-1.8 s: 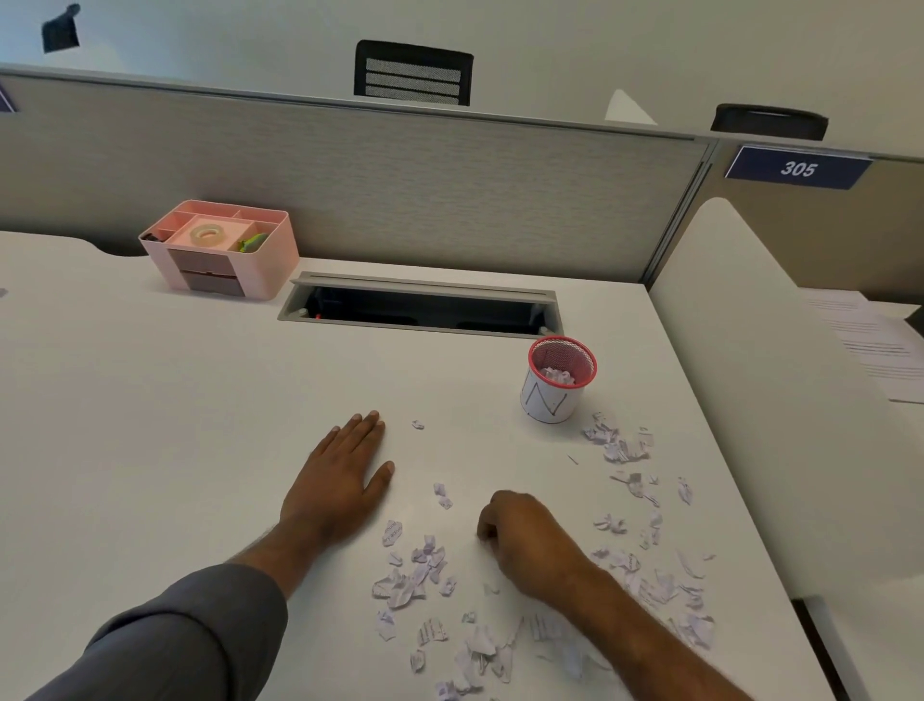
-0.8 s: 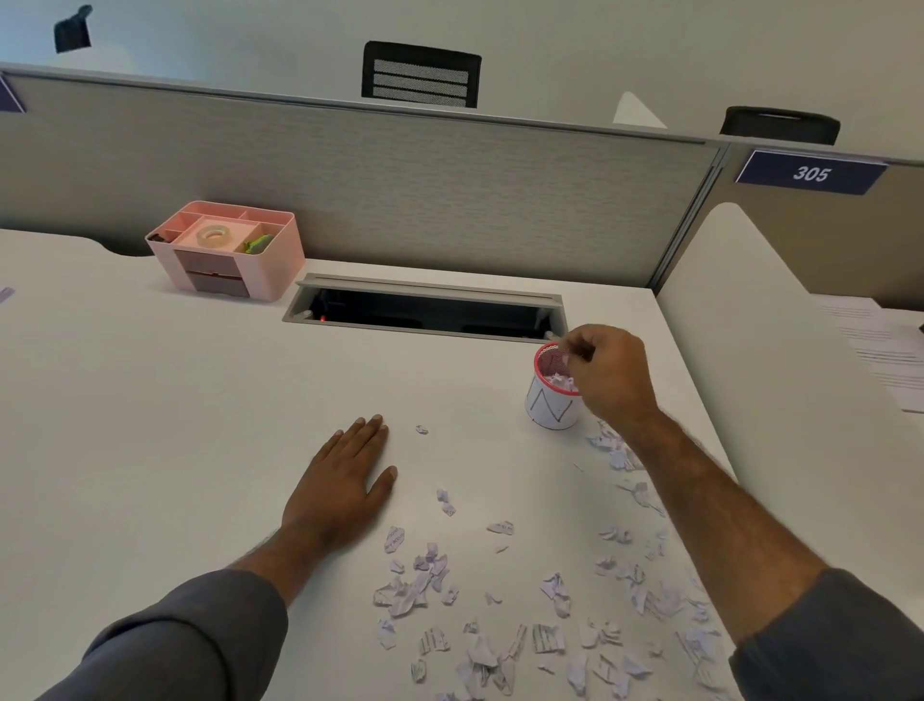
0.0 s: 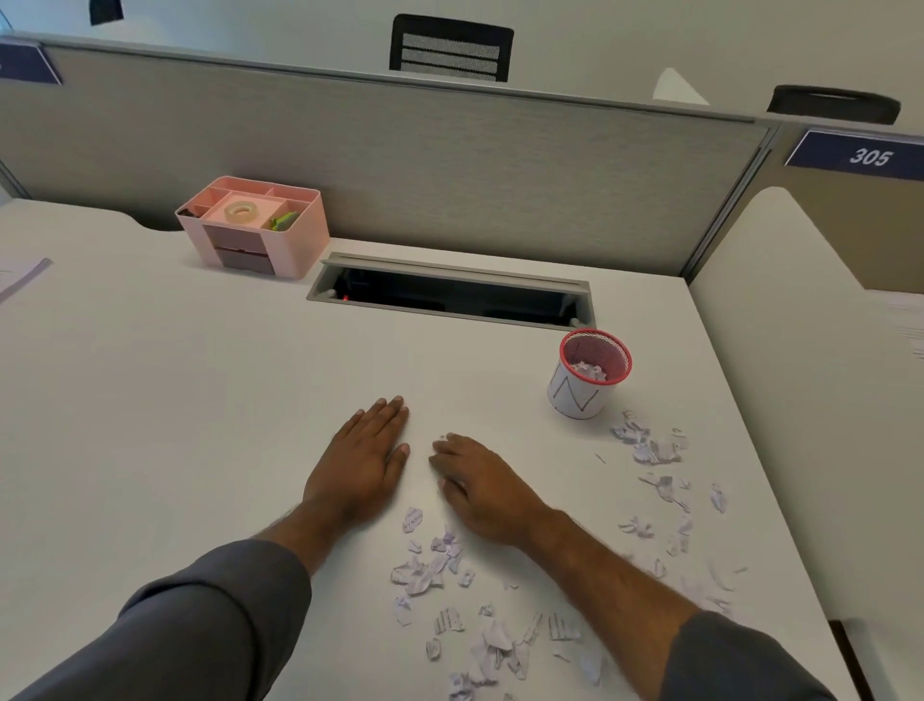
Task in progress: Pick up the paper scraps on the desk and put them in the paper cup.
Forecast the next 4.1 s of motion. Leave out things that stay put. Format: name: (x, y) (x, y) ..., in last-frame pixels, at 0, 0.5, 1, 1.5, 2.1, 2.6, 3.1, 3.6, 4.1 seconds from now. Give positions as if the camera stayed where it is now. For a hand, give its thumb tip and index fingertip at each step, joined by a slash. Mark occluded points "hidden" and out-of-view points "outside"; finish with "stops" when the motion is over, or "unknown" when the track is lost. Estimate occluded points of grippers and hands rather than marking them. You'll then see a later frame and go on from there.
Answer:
bunch of white paper scraps: (430, 565) (417, 560) (500, 474) (579, 392) (603, 332) hidden hidden hidden hidden
bunch of white paper scraps: hidden hidden hidden (507, 575) (507, 575) (507, 575) (506, 578) (489, 576) (516, 534)
right hand: (446, 474)/(435, 458) (415, 562)/(416, 549) (521, 539)/(508, 546) (579, 393)/(566, 384) (610, 326)/(601, 319) (537, 497)/(500, 475) (493, 633)/(484, 537) (509, 572)/(489, 568) (531, 520)/(514, 516)

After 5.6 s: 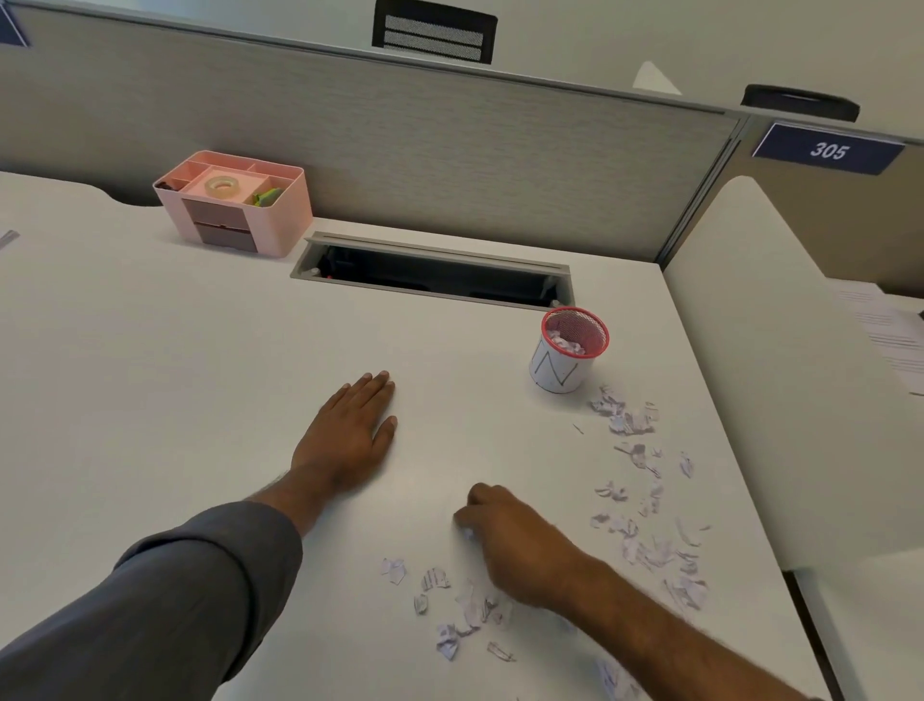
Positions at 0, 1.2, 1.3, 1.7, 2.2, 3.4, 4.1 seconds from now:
bunch of white paper scraps: (469, 613) (470, 523) (483, 495) (562, 323) hidden hidden hidden
right hand: (491, 533)/(465, 530) (485, 515)/(471, 520) (496, 485)/(482, 487) (565, 317)/(566, 306) (590, 311)/(585, 298) (490, 573)/(469, 577) (510, 624)/(508, 539)

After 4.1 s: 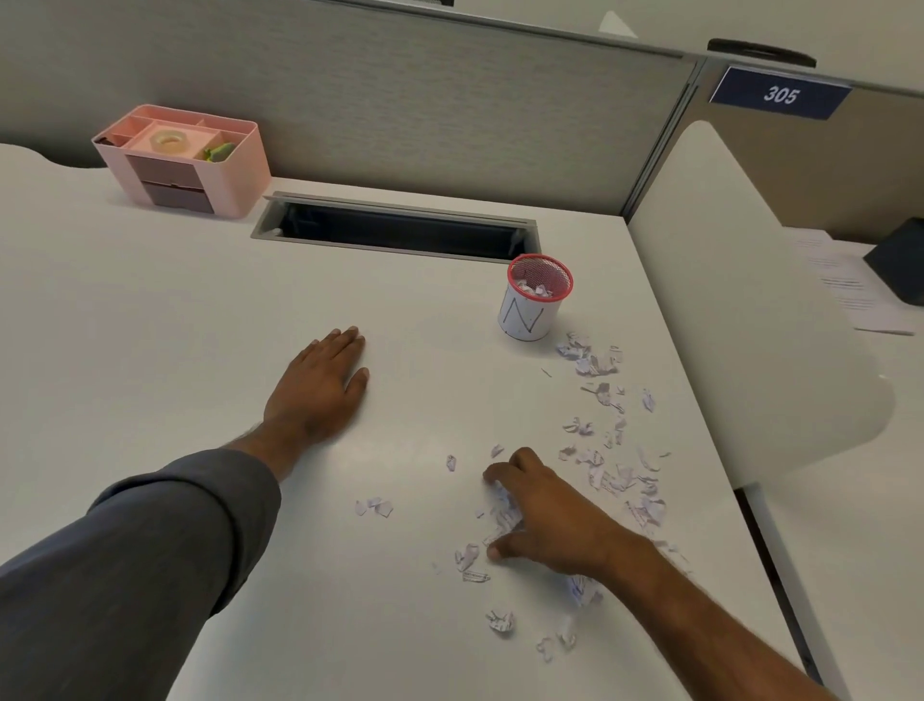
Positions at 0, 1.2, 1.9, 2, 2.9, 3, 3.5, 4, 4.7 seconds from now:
bunch of white paper scraps: (505, 510) (514, 414) (545, 260) (540, 263) hidden hidden hidden hidden hidden
bunch of white paper scraps: (614, 478) (614, 478) (614, 478) (614, 478) (590, 477) (588, 477) (574, 476) (558, 477) (579, 336)
left hand: (358, 368)/(356, 333) (359, 369)/(356, 334) (358, 366)/(355, 330) (358, 366)/(355, 330) (357, 367)/(355, 333) (357, 369)/(355, 334) (357, 368)/(356, 334) (358, 369)/(356, 335) (379, 384)/(365, 330)
right hand: (483, 547)/(480, 474) (515, 413)/(504, 408) (540, 250)/(543, 242) (537, 250)/(543, 241) (537, 404)/(531, 393) (575, 416)/(570, 402) (569, 494)/(564, 441) (553, 471)/(547, 460) (585, 341)/(580, 335)

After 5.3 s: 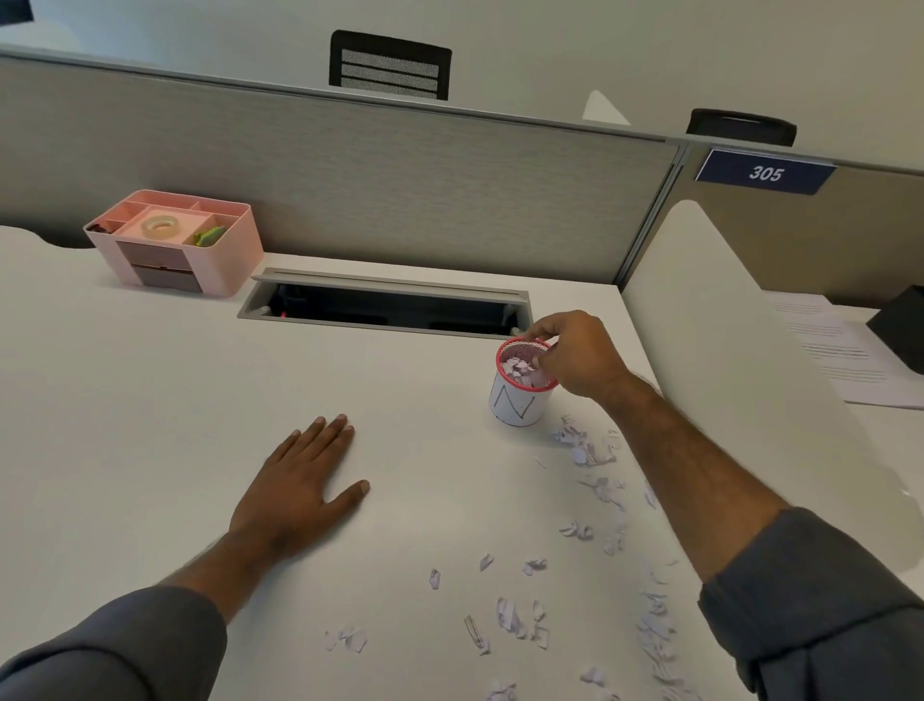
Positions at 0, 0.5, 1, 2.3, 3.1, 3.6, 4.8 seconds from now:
bunch of white paper scraps: (583, 445) (583, 445) (578, 452) (530, 372) hidden hidden hidden
bunch of white paper scraps: (603, 489) (603, 489) (603, 489) (603, 489) (591, 472) (583, 492) (528, 358)
right hand: (533, 362)/(532, 336) (591, 400)/(599, 394) (586, 456)/(575, 449) (584, 338)/(577, 331) (587, 476)/(571, 460) (593, 487)/(579, 479) (523, 361)/(530, 337)

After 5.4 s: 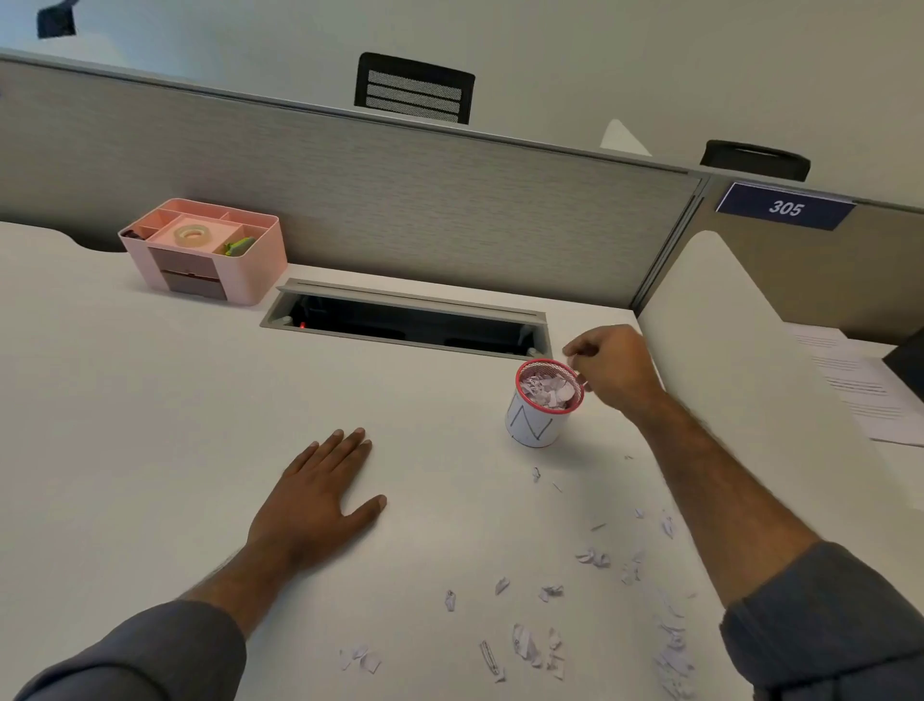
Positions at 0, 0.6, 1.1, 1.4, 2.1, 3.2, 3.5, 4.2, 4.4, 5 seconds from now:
bunch of white paper scraps: (593, 558) (593, 558) (593, 558) (593, 558) (605, 552) (590, 460) (581, 371) hidden hidden hidden
right hand: (580, 360)/(568, 355) (556, 476)/(561, 452) (589, 483)/(587, 470) (604, 492)/(623, 466) (595, 579)/(599, 522) (582, 474)/(579, 458) (570, 380)/(570, 367) (611, 362)/(607, 357) (641, 421)/(641, 414) (533, 499)/(521, 467)

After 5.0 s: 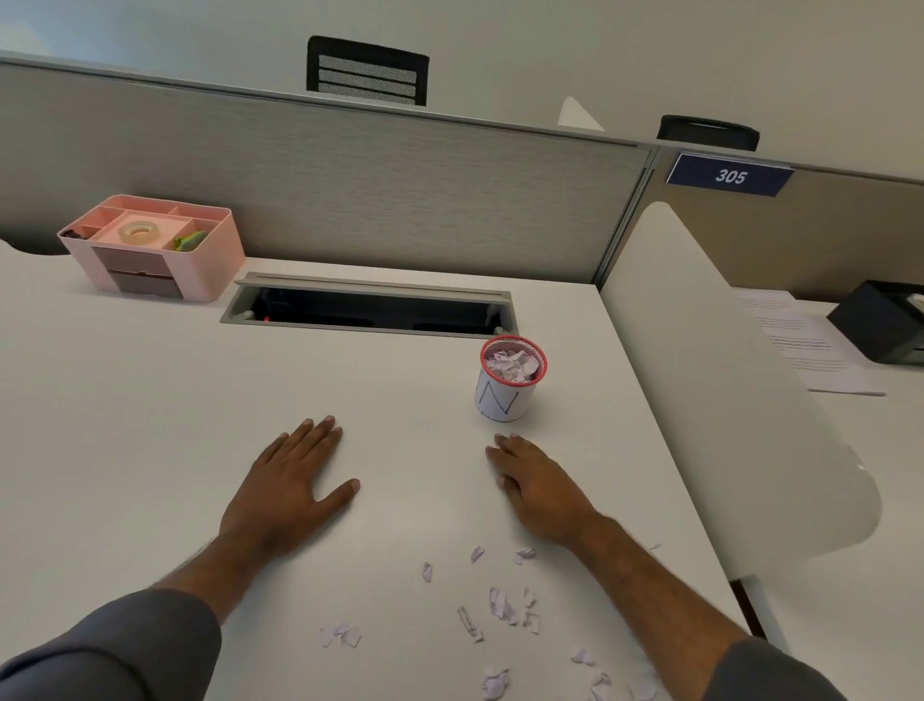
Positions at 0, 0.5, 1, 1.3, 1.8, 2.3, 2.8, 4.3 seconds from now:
bunch of white paper scraps: (513, 607) (513, 607) (502, 599) (489, 584) (507, 510) (524, 441) (525, 352) hidden
right hand: (503, 471)/(491, 441) (533, 563)/(496, 524) (491, 607)/(497, 572) (473, 597)/(472, 570) (482, 568)/(470, 552) (522, 453)/(523, 440) (522, 350)/(523, 340) (634, 628)/(618, 619)

